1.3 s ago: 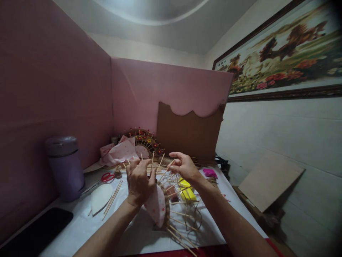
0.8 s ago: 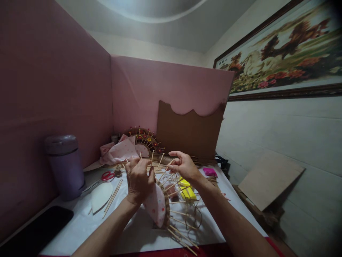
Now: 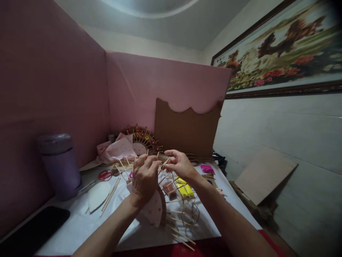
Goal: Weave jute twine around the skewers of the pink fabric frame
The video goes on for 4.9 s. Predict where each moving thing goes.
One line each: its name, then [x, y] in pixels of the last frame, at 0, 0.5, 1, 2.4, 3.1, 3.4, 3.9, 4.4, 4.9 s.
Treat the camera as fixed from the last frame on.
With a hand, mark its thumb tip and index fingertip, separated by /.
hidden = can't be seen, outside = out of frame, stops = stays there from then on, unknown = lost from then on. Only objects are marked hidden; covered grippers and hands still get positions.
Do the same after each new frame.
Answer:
floral patterned hot glue gun: [220, 192] [220, 192] [220, 192] [220, 192] [220, 192] [220, 192] [215, 197] [224, 170] [170, 155]
left hand: [160, 165]/[163, 165] [165, 168]/[166, 167] [158, 165]/[160, 161] [150, 163]/[155, 160] [148, 170]/[154, 165] [151, 171]/[155, 166] [149, 173]/[154, 168] [148, 174]/[153, 170] [153, 174]/[151, 179]
right hand: [163, 167]/[164, 154] [165, 167]/[164, 155] [165, 168]/[164, 154] [164, 168]/[163, 155] [172, 157]/[172, 160] [213, 172]/[208, 175] [220, 210]/[218, 193] [220, 182]/[224, 182] [169, 166]/[172, 174]

